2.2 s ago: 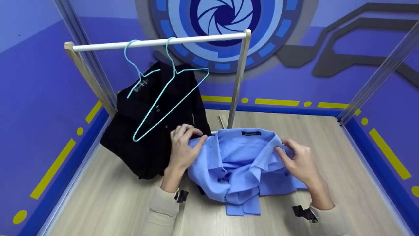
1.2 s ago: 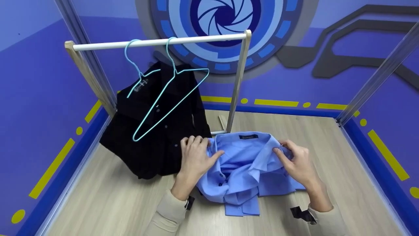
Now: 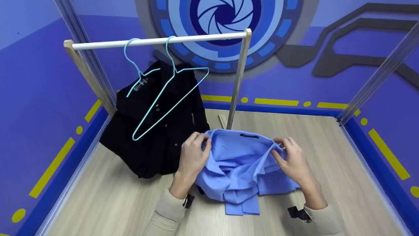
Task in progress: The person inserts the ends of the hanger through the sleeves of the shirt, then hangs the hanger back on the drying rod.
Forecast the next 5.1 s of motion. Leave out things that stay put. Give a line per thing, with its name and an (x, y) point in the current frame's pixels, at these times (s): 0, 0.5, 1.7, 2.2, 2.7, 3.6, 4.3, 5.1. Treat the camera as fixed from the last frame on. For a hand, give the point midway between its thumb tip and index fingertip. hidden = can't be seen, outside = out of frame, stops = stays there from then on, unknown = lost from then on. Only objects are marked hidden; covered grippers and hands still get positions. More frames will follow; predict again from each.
left hand: (212, 141) (211, 140) (206, 138) (179, 124) (153, 116) (157, 118) (157, 118) (146, 123)

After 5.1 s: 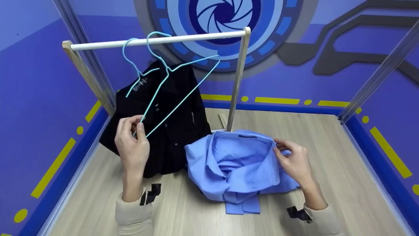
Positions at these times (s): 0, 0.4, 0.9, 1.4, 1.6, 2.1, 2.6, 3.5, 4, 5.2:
turquoise wire hanger: (174, 87) (174, 92) (175, 100) (185, 114) (191, 118) (206, 134) (216, 141) (232, 145) (245, 146) (255, 148)
left hand: (146, 123) (142, 125) (138, 131) (142, 138) (145, 140) (158, 145) (169, 148) (189, 150) (200, 151) (214, 154)
right hand: (275, 147) (276, 148) (276, 147) (277, 147) (276, 147) (278, 146) (277, 146) (274, 147) (271, 146) (263, 145)

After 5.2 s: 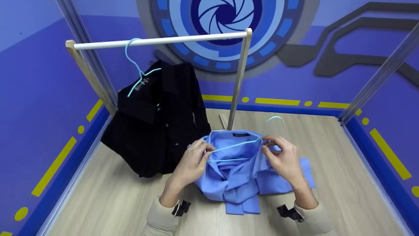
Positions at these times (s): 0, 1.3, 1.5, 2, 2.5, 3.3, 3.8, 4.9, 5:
turquoise wire hanger: (255, 148) (258, 150) (259, 147) (262, 143) stops
left hand: (215, 154) (215, 151) (211, 147) (213, 154) (218, 160) (218, 162) (211, 156) (199, 148) (198, 147)
right hand: (264, 145) (266, 146) (268, 145) (272, 142) stops

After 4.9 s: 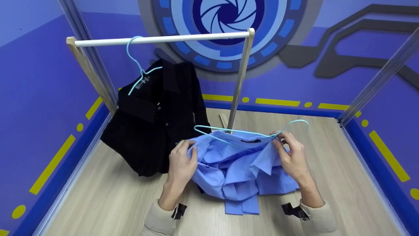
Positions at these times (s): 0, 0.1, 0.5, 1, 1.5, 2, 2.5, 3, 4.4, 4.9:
left hand: (199, 147) (199, 147) (198, 147) (197, 146) (195, 144) (194, 143) (193, 140) (193, 139) (190, 136) (190, 135)
right hand: (275, 140) (275, 140) (274, 141) (274, 142) (273, 142) (272, 143) (272, 144) (272, 145) (269, 147) (269, 149)

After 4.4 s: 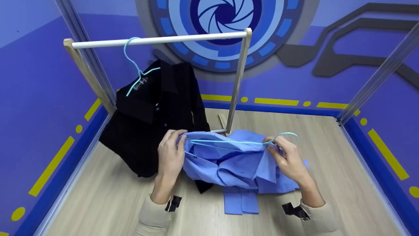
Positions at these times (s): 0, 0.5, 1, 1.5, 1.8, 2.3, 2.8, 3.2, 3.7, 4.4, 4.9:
left hand: (189, 136) (188, 135) (188, 135) (188, 135) (189, 134) (191, 136) (194, 139) (199, 142) (204, 149) (204, 147) (205, 143)

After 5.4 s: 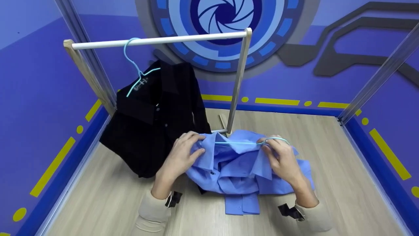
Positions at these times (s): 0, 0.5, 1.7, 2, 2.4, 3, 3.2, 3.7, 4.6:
turquoise wire hanger: (256, 146) (255, 146) (252, 148) (251, 148) (251, 148) (249, 149) (248, 148) (244, 149) (238, 149)
left hand: (207, 146) (209, 149) (217, 150) (218, 151) (221, 151) (217, 153) (216, 152) (212, 151) (208, 150)

